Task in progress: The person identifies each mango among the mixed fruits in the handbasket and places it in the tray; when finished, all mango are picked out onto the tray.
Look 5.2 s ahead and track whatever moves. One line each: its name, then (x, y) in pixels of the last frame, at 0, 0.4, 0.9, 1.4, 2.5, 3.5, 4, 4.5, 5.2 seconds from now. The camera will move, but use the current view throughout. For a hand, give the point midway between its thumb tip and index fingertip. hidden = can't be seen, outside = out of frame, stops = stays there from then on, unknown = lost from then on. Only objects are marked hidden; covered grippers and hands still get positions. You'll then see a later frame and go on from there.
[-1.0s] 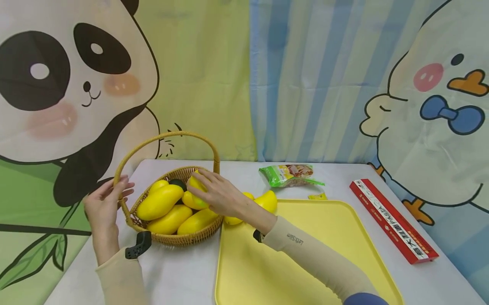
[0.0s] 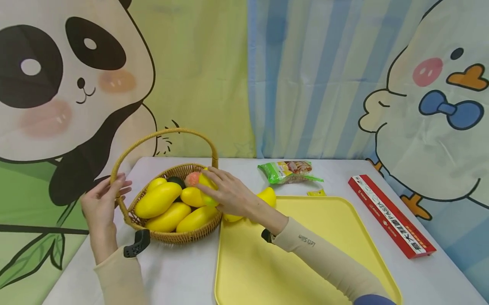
yellow mango: (208, 187) (216, 190) (225, 195) (233, 201) (244, 225) (244, 232) (245, 237) (239, 240) (232, 240)
right hand: (203, 195) (210, 197) (221, 201) (229, 209) (240, 233) (241, 239) (241, 245) (233, 246) (232, 245)

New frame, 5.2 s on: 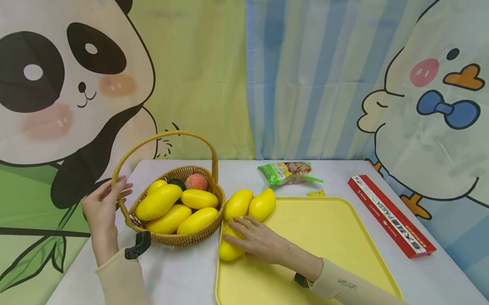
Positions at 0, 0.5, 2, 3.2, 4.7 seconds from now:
right hand: (232, 246) (233, 238) (203, 210) (193, 208) (186, 200)

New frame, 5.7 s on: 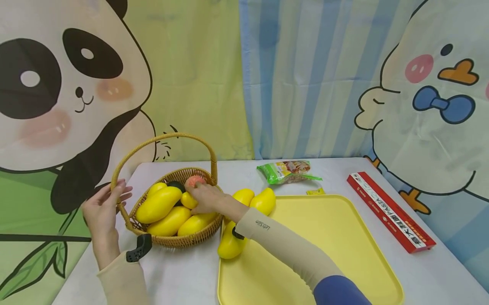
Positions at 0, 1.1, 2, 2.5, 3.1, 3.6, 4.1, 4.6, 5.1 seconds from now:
yellow mango: (196, 201) (196, 201) (193, 199) (193, 199) (195, 200) (204, 201) (222, 200) (232, 203) (238, 207)
right hand: (185, 201) (185, 200) (184, 198) (184, 199) (186, 201) (196, 201) (214, 202) (225, 203) (232, 207)

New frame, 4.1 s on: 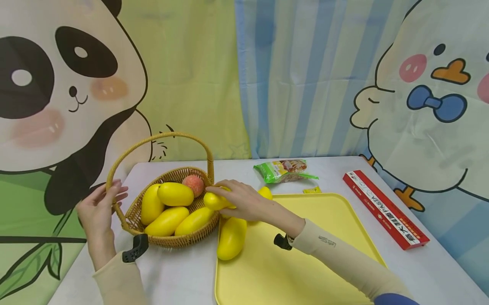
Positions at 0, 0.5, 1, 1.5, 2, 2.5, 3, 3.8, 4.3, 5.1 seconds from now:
yellow mango: (219, 200) (229, 202) (235, 206) (241, 208) (245, 211) (249, 214) (255, 219) (257, 227) (257, 230) (257, 233)
right hand: (211, 202) (221, 203) (229, 207) (235, 211) (239, 214) (242, 217) (248, 222) (250, 230) (249, 235) (251, 237)

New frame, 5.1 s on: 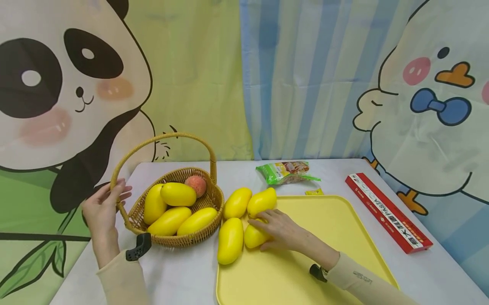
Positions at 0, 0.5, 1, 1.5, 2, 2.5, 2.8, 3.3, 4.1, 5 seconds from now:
right hand: (253, 237) (248, 234) (234, 220) (218, 208) (207, 201) (198, 196) (195, 196) (188, 195) (181, 193) (173, 191)

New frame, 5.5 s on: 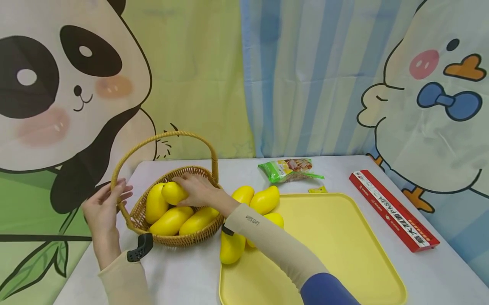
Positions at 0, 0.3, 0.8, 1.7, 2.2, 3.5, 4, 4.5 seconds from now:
yellow mango: (178, 193) (178, 193) (177, 194) (178, 193) (179, 194) (182, 194) (184, 194) (188, 193)
right hand: (171, 193) (169, 193) (168, 194) (169, 194) (170, 195) (174, 195) (176, 195) (181, 194)

